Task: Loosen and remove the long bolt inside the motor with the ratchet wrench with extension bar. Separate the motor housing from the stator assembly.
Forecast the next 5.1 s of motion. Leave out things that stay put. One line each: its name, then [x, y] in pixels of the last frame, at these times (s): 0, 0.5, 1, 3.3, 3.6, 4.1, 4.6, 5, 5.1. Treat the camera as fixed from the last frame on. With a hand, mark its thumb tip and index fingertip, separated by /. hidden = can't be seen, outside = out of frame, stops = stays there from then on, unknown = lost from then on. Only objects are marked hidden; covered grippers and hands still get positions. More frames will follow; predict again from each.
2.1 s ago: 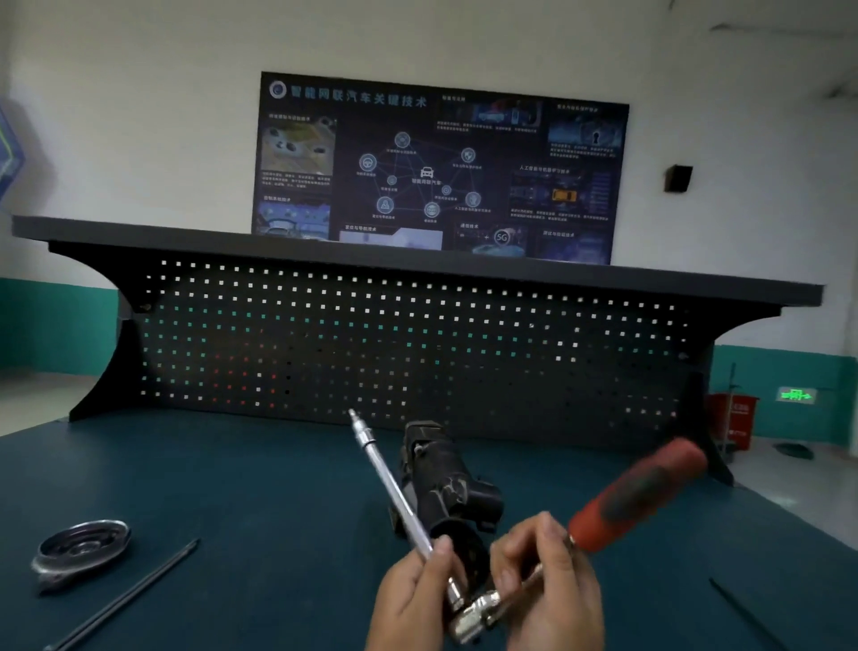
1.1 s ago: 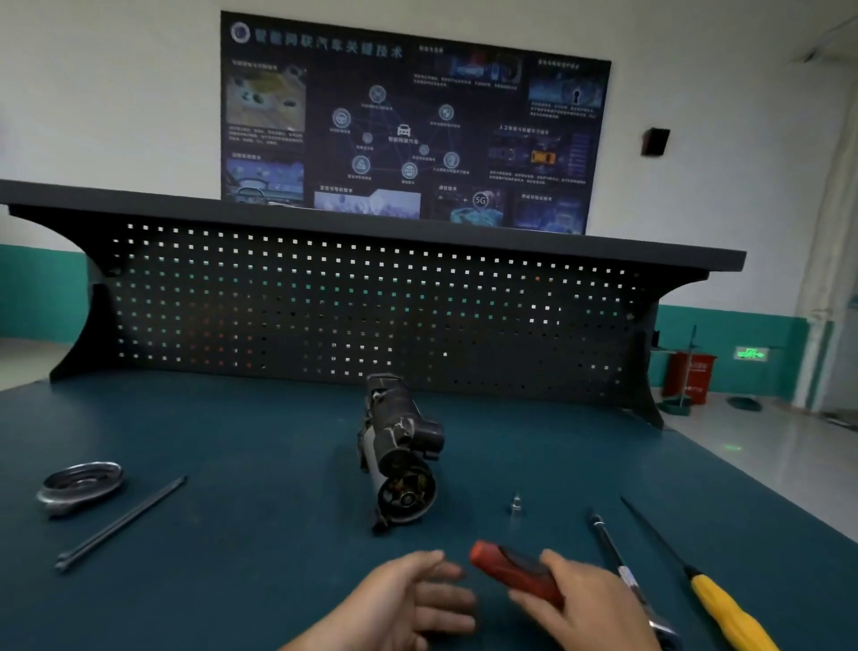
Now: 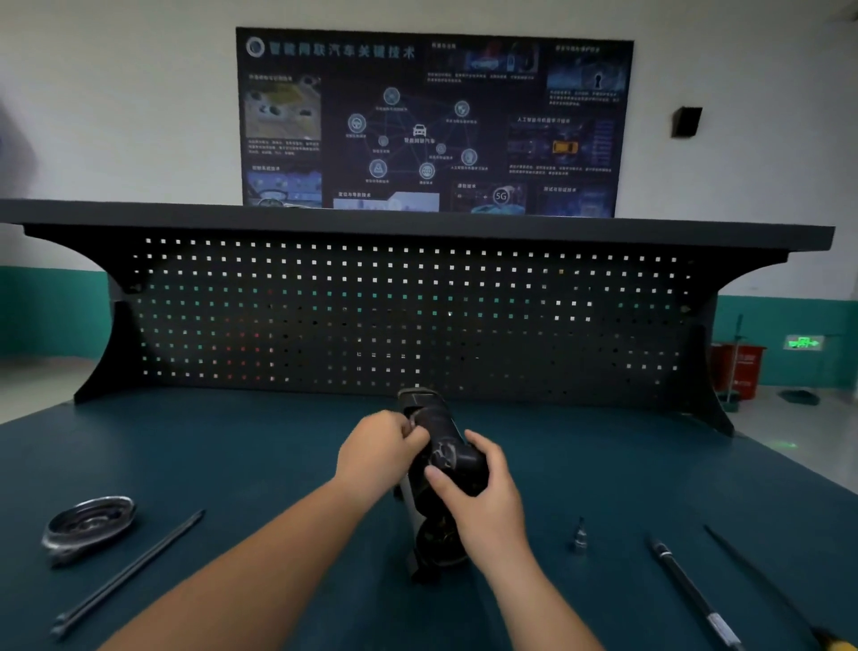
red-handled ratchet wrench: hidden hidden outside outside outside outside outside [654, 533] [641, 531]
chrome extension bar: [697, 597] [697, 597] hidden [482, 619] [420, 521] [337, 523] [405, 520] [252, 514] [311, 527]
chrome bit socket: [658, 548] [658, 548] hidden hidden [298, 499] [231, 438] [325, 448] [368, 483] [379, 492]
black cylindrical motor housing: [449, 454] [429, 501] [193, 551] [229, 533] stops
short steel bolt: hidden [217, 630] hidden [113, 620] stops
left hand: [419, 426]/[402, 452] [218, 642]/outside [115, 591]/[94, 598] [425, 602]/[451, 620] [341, 496]/[357, 521] [249, 457]/[276, 497] [321, 440]/[343, 476] [256, 497]/[267, 509] [315, 512]/[337, 511]
right hand: [425, 472]/[458, 434] [411, 515]/[444, 484] [134, 580]/[208, 550] outside [591, 595]/[489, 623] [527, 567]/[536, 583] [453, 619]/outside [660, 558]/[679, 580] [664, 560]/[657, 563]

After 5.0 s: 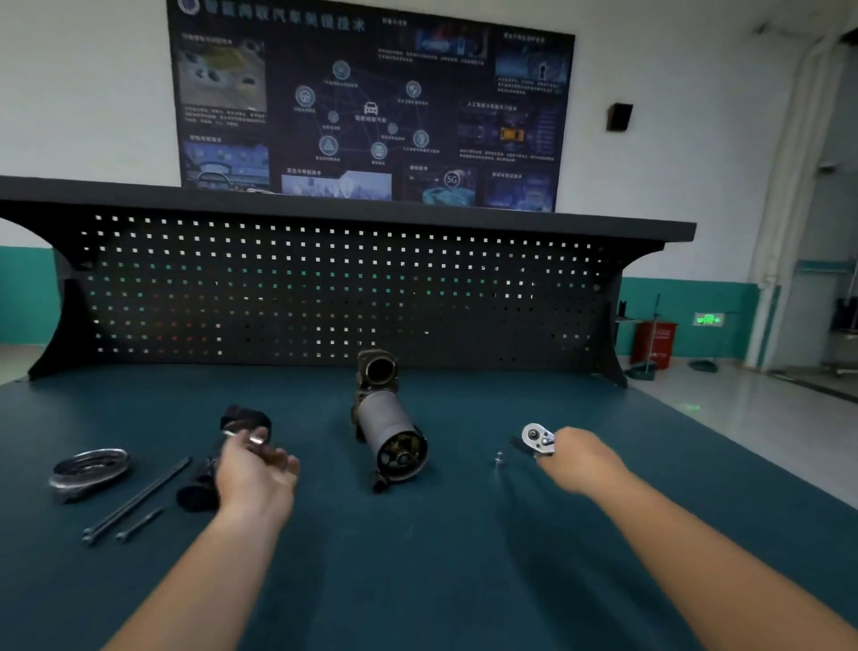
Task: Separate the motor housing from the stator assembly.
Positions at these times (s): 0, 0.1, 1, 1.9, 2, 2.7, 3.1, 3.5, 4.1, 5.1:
red-handled ratchet wrench: [547, 444] [541, 446] [432, 583] [407, 620] [386, 613] [518, 495] [546, 505] stops
chrome extension bar: [249, 440] [295, 451] [524, 470] stops
chrome bit socket: [329, 419] [337, 425] [412, 482] [408, 520] [405, 517] [500, 468] hidden hidden hidden hidden
silver motor body with gearbox: [386, 423] [386, 423] [386, 423] [386, 423] [386, 423] [386, 423] [386, 423] [379, 418] [396, 493] [389, 483]
left hand: [252, 428]/[264, 432] [298, 438]/[316, 435] [409, 495]/[415, 481] [426, 529]/[430, 521] [420, 532]/[426, 519] [391, 567]/[392, 560] [380, 549]/[405, 541] [382, 540]/[399, 521] [375, 539]/[326, 449] [379, 420]/[370, 419]
right hand: [546, 455]/[556, 466] [552, 461]/[548, 464] [447, 450]/[424, 509] [451, 489]/[449, 583] [447, 495]/[436, 586] [519, 493]/[521, 498] [457, 445]/[476, 413] [379, 426]/[397, 413] [426, 521]/[420, 461] [374, 509]/[408, 479]

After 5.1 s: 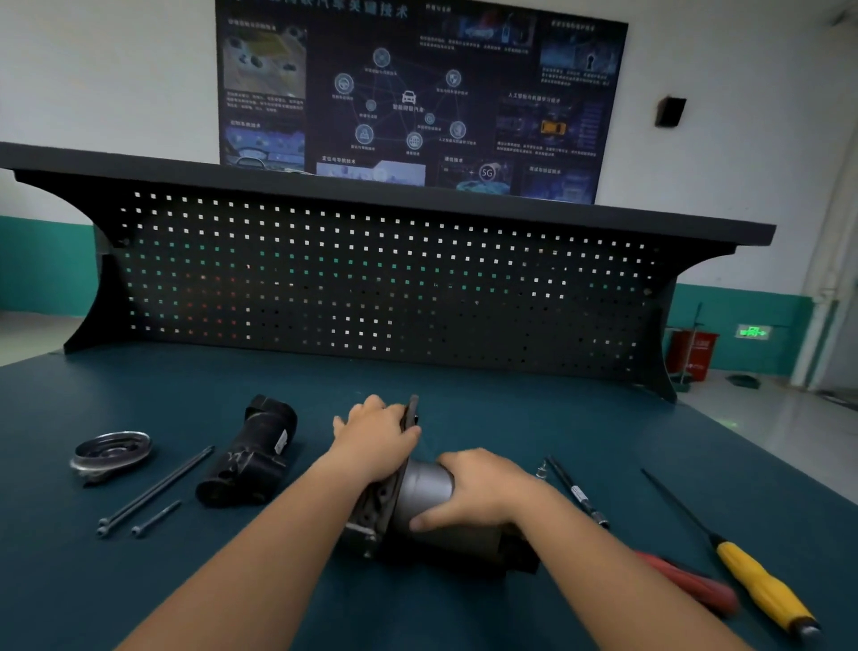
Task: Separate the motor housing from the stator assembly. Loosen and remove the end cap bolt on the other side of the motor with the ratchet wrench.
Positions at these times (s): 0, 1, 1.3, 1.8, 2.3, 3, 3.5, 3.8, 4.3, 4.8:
red-handled ratchet wrench: [653, 566] [632, 563] [646, 554] [583, 615] [450, 613] [325, 439] [347, 452] [362, 455] [371, 471] [322, 455]
chrome bit socket: hidden hidden hidden [450, 484] [361, 564] [348, 491] [336, 499] [342, 500] [346, 501] [339, 498]
silver motor body with gearbox: [422, 497] [415, 509] [418, 506] [450, 489] [437, 490] [419, 485] [411, 481] [411, 482] [412, 484] [438, 486]
left hand: [414, 424]/[402, 421] [397, 467]/[388, 455] [366, 525]/[376, 474] [410, 473]/[404, 467] [374, 528]/[378, 544] [375, 509]/[383, 455] [379, 496]/[378, 449] stops
right hand: [407, 527]/[444, 494] [623, 589]/[611, 548] [640, 560]/[654, 569] [579, 613]/[581, 585] [583, 498]/[584, 479] [462, 384]/[396, 389] [447, 410]/[402, 436] [471, 411]/[413, 440] [484, 432]/[421, 461] [444, 402]/[396, 439]

